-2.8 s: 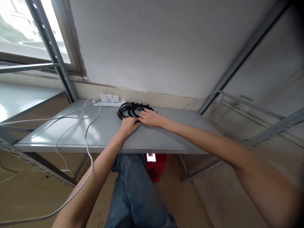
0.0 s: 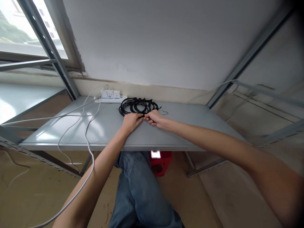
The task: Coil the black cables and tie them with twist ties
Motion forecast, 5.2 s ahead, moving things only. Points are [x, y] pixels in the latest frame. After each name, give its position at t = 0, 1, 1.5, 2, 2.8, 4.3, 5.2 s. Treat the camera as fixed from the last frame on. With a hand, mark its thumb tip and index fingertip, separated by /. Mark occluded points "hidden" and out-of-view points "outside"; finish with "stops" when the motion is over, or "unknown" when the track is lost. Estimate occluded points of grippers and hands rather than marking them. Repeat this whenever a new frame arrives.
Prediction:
coiled black cable: [138, 108] [136, 108] [137, 108] [137, 108] [137, 108] [139, 106] [142, 97]
left hand: [143, 118]/[143, 116] [142, 118]/[141, 118] [143, 115]/[143, 114] [143, 118]/[143, 116] [141, 120]/[141, 120] [136, 113]/[135, 117] [135, 93]/[133, 100]
right hand: [145, 116]/[145, 119] [146, 115]/[145, 117] [143, 113]/[147, 119] [145, 117]/[145, 115] [146, 117]/[145, 121] [154, 101]/[153, 110] [152, 97]/[153, 104]

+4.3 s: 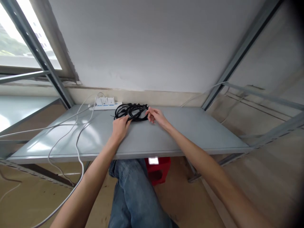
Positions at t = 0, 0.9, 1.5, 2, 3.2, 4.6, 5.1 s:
coiled black cable: [132, 112] [135, 103] [136, 110] [135, 111] [135, 111] [135, 113] [135, 114]
black twist tie: [160, 117] [160, 117] [160, 117] [160, 118] [146, 110] [137, 119] [137, 119]
left hand: [129, 119]/[129, 123] [128, 99]/[125, 107] [143, 116]/[140, 117] [138, 113]/[135, 118] [141, 119]/[136, 122] [137, 118]/[134, 121] [136, 119]/[134, 119]
right hand: [146, 107]/[146, 116] [145, 103]/[147, 110] [145, 104]/[146, 110] [162, 119]/[163, 120] [145, 109]/[146, 111] [141, 120]/[140, 116] [140, 120]/[139, 118]

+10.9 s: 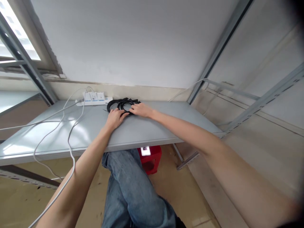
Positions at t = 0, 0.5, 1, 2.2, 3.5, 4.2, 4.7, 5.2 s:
right hand: [133, 110]/[133, 112] [137, 104]/[137, 108] [134, 112]/[133, 114] [132, 113]/[128, 113] [136, 113]/[135, 112] [137, 111]/[136, 114] [132, 110]/[134, 109] [129, 111]/[129, 109]

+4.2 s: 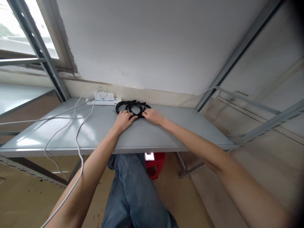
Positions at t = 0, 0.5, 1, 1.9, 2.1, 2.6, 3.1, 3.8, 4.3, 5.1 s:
right hand: [145, 114]/[144, 118] [140, 113]/[143, 112] [137, 113]/[138, 112] [143, 115]/[141, 115] [141, 115]/[141, 116] [142, 115]/[143, 118] [142, 110]/[143, 113] [146, 107]/[145, 116] [144, 112]/[142, 113] [141, 109]/[143, 116]

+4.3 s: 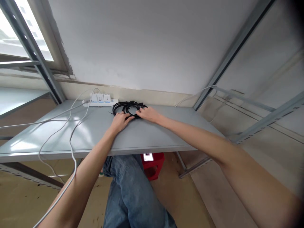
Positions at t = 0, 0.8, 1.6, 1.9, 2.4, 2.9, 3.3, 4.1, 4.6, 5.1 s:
coiled black cable: [128, 110] [129, 110] [120, 97] [119, 91] [160, 103] [162, 108] [164, 112] [168, 111] stops
coiled black cable: hidden hidden hidden [124, 112] [124, 112] [125, 109] [112, 105] [110, 114] stops
left hand: [134, 117]/[130, 121] [133, 115]/[129, 121] [116, 101]/[113, 111] [100, 93]/[107, 107] [138, 102]/[141, 106] [132, 114]/[132, 116] [120, 107]/[119, 108] [116, 117]/[113, 122] stops
right hand: [141, 113]/[139, 113] [138, 110]/[139, 116] [146, 106]/[146, 108] [140, 106]/[139, 103] [170, 99]/[169, 103] unknown

